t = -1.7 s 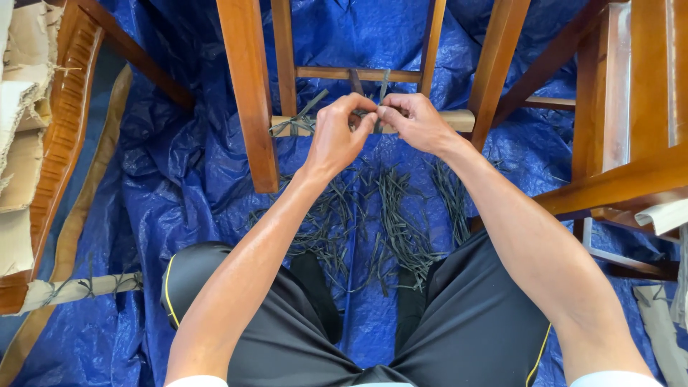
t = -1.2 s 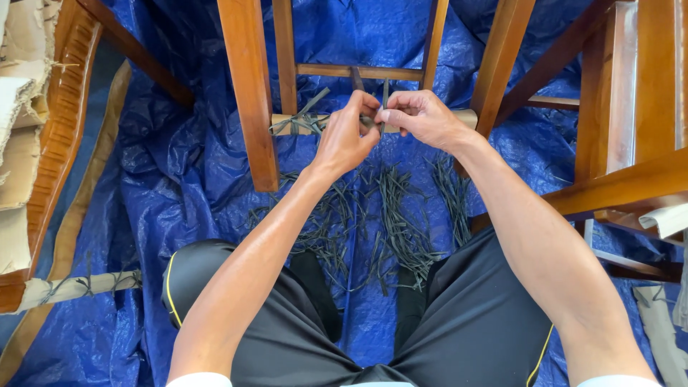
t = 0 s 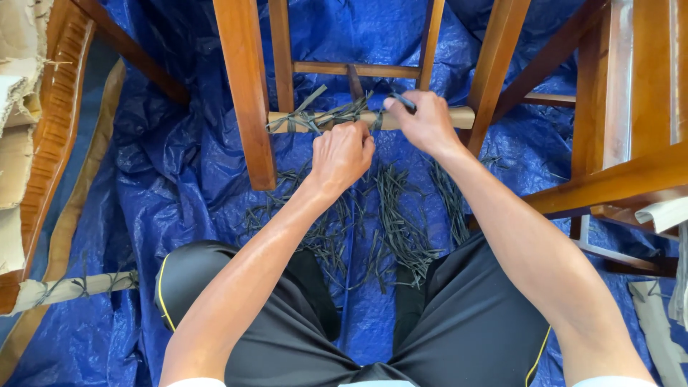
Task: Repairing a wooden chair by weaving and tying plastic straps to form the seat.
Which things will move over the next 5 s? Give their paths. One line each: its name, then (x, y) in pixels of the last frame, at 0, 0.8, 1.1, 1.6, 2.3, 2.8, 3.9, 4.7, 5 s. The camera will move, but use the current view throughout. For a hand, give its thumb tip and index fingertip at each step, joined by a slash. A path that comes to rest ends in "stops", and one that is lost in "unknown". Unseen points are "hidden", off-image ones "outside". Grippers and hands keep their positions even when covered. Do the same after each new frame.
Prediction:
left hand: (370, 138)/(363, 139) (372, 126)/(366, 126) (377, 104)/(370, 106) (375, 120)/(371, 118) (373, 117)/(368, 98) (368, 113)/(375, 106) (370, 120)/(375, 99) (382, 234)/(385, 221) (397, 235)/(391, 217)
right hand: (389, 100)/(396, 104) (379, 102)/(384, 104) (380, 111)/(376, 110) (380, 108)/(383, 120) (382, 119)/(383, 113) (384, 118)/(386, 108) (397, 130)/(399, 114) (439, 147)/(448, 144) (446, 160)/(455, 158)

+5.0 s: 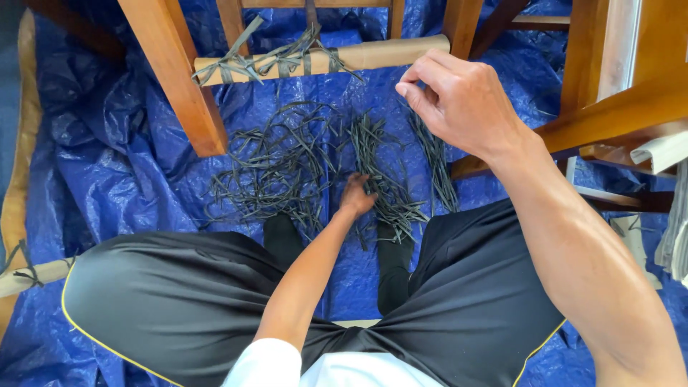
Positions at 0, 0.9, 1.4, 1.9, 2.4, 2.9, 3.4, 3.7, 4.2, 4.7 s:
dark green plastic strap: hidden (345, 174) (348, 183) (385, 146) (356, 70) (358, 58) (356, 78) (350, 77) (353, 58) (362, 19)
left hand: (375, 194)/(368, 175) (342, 166)/(343, 168) (330, 159)/(342, 165) (375, 153)/(377, 163) (344, 74)/(331, 96) (301, 55)/(292, 60) (358, 35)/(350, 40) (363, 39)/(343, 44) (362, 5)/(351, 5) outside
right hand: (401, 89)/(411, 85) (411, 134)/(420, 126) (420, 195)/(441, 185) (386, 134)/(387, 126) (375, 82)/(381, 97) (410, 62)/(396, 73) (367, 81)/(360, 79) (356, 59)/(354, 64) (362, 66)/(357, 81) (366, 6)/(373, 26)

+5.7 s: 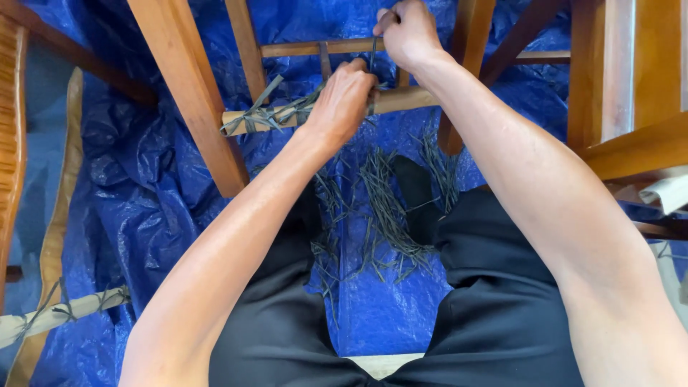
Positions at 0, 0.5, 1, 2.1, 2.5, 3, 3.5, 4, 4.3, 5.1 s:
dark green plastic strap: (372, 73) (370, 104) (367, 109) (374, 107) (379, 103) (378, 92) (373, 89) (373, 93) (372, 91) (375, 84)
left hand: (370, 95)/(372, 92) (367, 92)/(371, 91) (369, 94)/(375, 92) (373, 63)/(369, 56) (381, 82)/(383, 69) (380, 84)/(374, 81) (372, 86)/(368, 80) (370, 61)/(357, 58) (369, 55)/(355, 54) (369, 88)/(363, 89)
right hand: (379, 14)/(377, 31) (404, 107)/(395, 108) (361, 116)/(369, 95) (383, 144)/(387, 151) (385, 93)/(388, 96) (392, 58)/(387, 71) (374, 79)/(374, 85) (374, 86)/(369, 92) (371, 86)/(368, 95) (374, 81)/(375, 95)

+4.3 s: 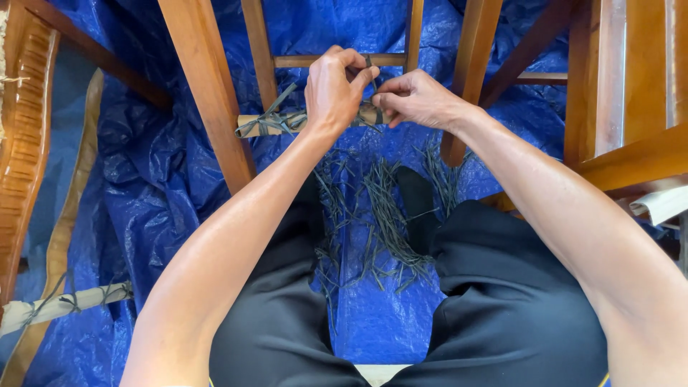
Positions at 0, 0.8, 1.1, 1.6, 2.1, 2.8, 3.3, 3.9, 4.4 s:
dark green plastic strap: (377, 104) (381, 98) (382, 93) (386, 99) (383, 107) (379, 118) (378, 115) stops
left hand: (376, 70)/(363, 69) (374, 101)/(369, 102) (383, 113)/(370, 93) (385, 111)/(365, 84) (374, 115)/(369, 85) (370, 109)/(365, 88) (373, 113)/(367, 110) (366, 129)/(364, 130) (363, 126)/(363, 127)
right hand: (376, 99)/(373, 107) (379, 95)/(379, 107) (380, 95)/(380, 105) (384, 101)/(383, 111) (386, 115)/(385, 112) (388, 111)/(389, 101) (382, 103)/(386, 97) (383, 94)/(393, 99) (376, 93)/(384, 93)

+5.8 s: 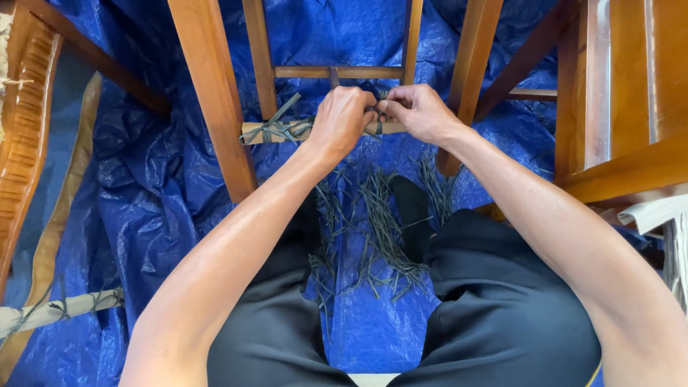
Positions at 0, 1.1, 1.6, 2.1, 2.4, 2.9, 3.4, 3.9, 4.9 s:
left hand: (378, 118)/(374, 109) (361, 95)/(362, 103) (373, 118)/(373, 112) (373, 119)/(373, 113) (371, 117)/(369, 115) (371, 111)/(377, 107) (375, 113)/(370, 109) (370, 109)/(367, 105) (415, 222)/(411, 198)
right hand: (379, 104)/(382, 116) (381, 107)/(382, 114) (382, 113)/(383, 113) (383, 116)/(387, 114) (383, 117)/(385, 108) (387, 117)/(389, 107) (385, 119)/(393, 112) (388, 133)/(395, 119) (494, 232)/(495, 228)

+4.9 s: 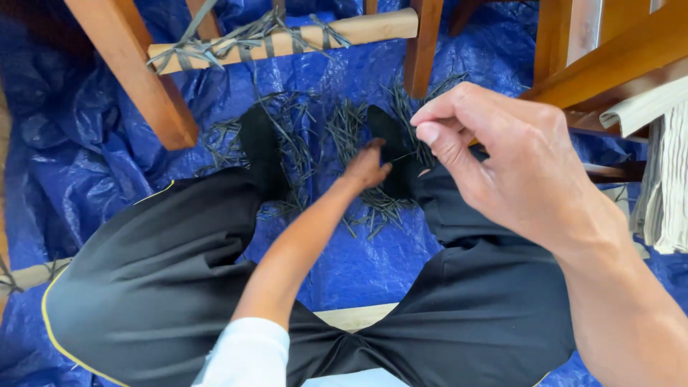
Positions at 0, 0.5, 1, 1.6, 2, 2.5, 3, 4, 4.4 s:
bunch of dark green plastic straps: (358, 161) (358, 161) (358, 161) (358, 151) (340, 151) (348, 166) (363, 198) (358, 214) (358, 214)
dark green plastic strap: hidden hidden hidden hidden hidden hidden hidden (355, 172) (341, 141)
left hand: (388, 165)/(382, 140) (388, 133)/(389, 130) (355, 140)/(323, 136) (374, 152)/(377, 127) (354, 173)/(350, 164) (376, 185)/(359, 159) (377, 214)/(370, 189) (364, 170)/(363, 171) (345, 143)/(350, 147)
right hand: (428, 125)/(430, 122) (428, 133)/(431, 125) (419, 139)/(425, 129) (443, 120)/(451, 113) (439, 122)/(448, 114) (424, 142)/(433, 131) (419, 147)/(425, 139) (418, 139)/(421, 134) (414, 116)/(419, 113)

